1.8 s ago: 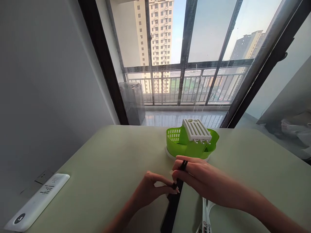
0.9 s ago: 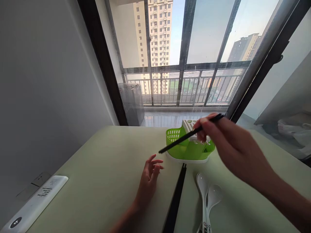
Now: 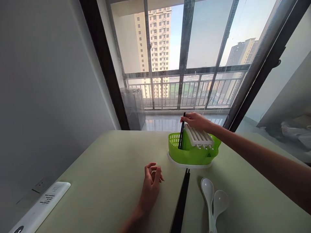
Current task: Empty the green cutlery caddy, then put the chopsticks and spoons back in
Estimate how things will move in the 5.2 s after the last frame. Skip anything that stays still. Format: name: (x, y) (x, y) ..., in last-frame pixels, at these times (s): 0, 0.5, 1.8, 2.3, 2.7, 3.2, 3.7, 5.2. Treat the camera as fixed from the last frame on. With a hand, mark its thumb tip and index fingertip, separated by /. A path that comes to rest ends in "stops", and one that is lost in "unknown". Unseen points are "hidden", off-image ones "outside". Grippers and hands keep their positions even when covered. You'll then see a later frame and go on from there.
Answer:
pair of black chopsticks: (180, 201) (180, 201) (164, 188) (161, 177) (167, 174) (177, 186) (176, 183) (178, 132)
left hand: (158, 167)/(156, 166) (174, 182)/(172, 186) (165, 189)/(165, 186) (162, 177)/(160, 177) (162, 176)/(165, 180) (170, 192)/(178, 192) (176, 190)/(176, 202) (160, 170)/(167, 178)
right hand: (181, 117)/(182, 123) (187, 145)/(178, 140) unknown

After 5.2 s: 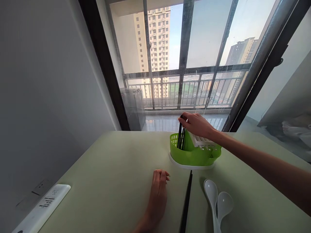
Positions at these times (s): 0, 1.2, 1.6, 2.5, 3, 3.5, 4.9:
pair of black chopsticks: (187, 200) (187, 201) (188, 201) (179, 194) (189, 179) (187, 178) (185, 180)
left hand: (161, 172)/(169, 180) (165, 173)/(169, 183) (165, 173)/(170, 183) (175, 179)/(176, 186) (180, 187)/(184, 199) (175, 188)/(179, 199) (181, 192)/(190, 198)
right hand: (180, 119)/(182, 123) (191, 217)/(194, 218) (193, 200)/(192, 206) (183, 187)/(183, 190) (193, 177)/(196, 181) (187, 169)/(195, 176) (183, 171)/(190, 188)

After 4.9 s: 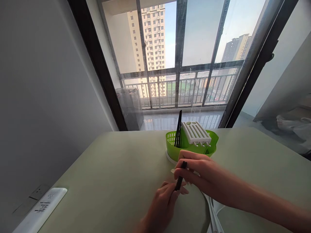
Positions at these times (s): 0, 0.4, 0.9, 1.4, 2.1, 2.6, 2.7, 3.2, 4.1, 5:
pair of black chopsticks: (180, 178) (180, 177) (180, 176) (197, 112) (178, 131) (177, 130) (177, 130) hidden hidden hidden
white soup spoon: (216, 210) (216, 210) (216, 210) (216, 210) (216, 210) (216, 210) (216, 210) (216, 210) (215, 213) (199, 214)
white soup spoon: (210, 206) (210, 206) (210, 206) (210, 206) (210, 206) (210, 206) (210, 206) (210, 206) (210, 206) (188, 208)
left hand: (178, 189)/(187, 195) (180, 189)/(190, 193) (181, 191)/(186, 188) (157, 170)/(163, 172) (162, 171)/(166, 176) (162, 171)/(167, 177) (163, 171)/(167, 178) (165, 173)/(169, 181) (175, 182)/(177, 191) (180, 188)/(182, 190)
right hand: (176, 169)/(184, 186) (176, 166)/(180, 180) (180, 162)/(187, 170) (210, 84)/(211, 95) (177, 116)/(180, 122) (182, 130)/(182, 126) (187, 152)/(184, 149) (211, 177)/(209, 178) (212, 190)/(209, 194) (190, 193)/(194, 199)

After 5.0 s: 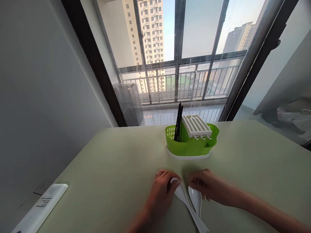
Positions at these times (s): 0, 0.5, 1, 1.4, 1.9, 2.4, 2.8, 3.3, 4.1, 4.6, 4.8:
white soup spoon: (198, 206) (210, 183) (192, 123) (181, 132) (182, 139) stops
white soup spoon: (188, 203) (191, 201) (192, 201) (191, 200) (191, 199) (191, 199) (191, 199) (195, 199) (185, 150) (172, 125) (172, 129)
white soup spoon: hidden (198, 207) (199, 207) (198, 206) (198, 205) (198, 205) (199, 205) (198, 201) (198, 198) stops
left hand: (179, 181)/(181, 183) (177, 180)/(181, 181) (177, 180)/(180, 181) (177, 180)/(180, 181) (177, 180)/(180, 181) (177, 180)/(180, 181) (178, 181)/(180, 180) (177, 180)/(177, 177) stops
right hand: (189, 186)/(193, 191) (211, 161)/(207, 164) (208, 119)/(202, 114) (189, 132)/(180, 130) (188, 141)/(181, 140) (185, 152)/(176, 147) (187, 186)/(182, 183) (185, 180)/(190, 187) (190, 132)/(188, 128) (175, 119)/(181, 121) (174, 126)/(176, 129)

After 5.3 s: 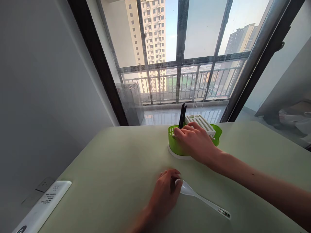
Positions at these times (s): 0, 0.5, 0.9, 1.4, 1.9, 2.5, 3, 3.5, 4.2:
white soup spoon: (200, 197) (200, 198) (199, 193) (147, 122) (164, 121) (167, 128) (166, 131) stops
green cutlery caddy: (194, 140) (194, 140) (194, 140) (194, 140) (194, 140) (194, 140) (194, 140) (194, 137) (231, 133)
left hand: (180, 181)/(181, 178) (181, 183)/(182, 177) (179, 177)/(179, 174) (130, 124)/(125, 120) (159, 121)/(166, 119) (165, 129)/(170, 130) (164, 139)/(164, 128) (186, 153)/(172, 137) (223, 150)/(202, 131)
right hand: (180, 135)/(178, 137) (187, 148)/(178, 139) (214, 176)/(204, 171) (221, 170)/(219, 167) (220, 169)/(217, 166) (219, 170)/(215, 167) (219, 169)/(215, 168) (218, 168)/(214, 168) (221, 164)/(216, 163)

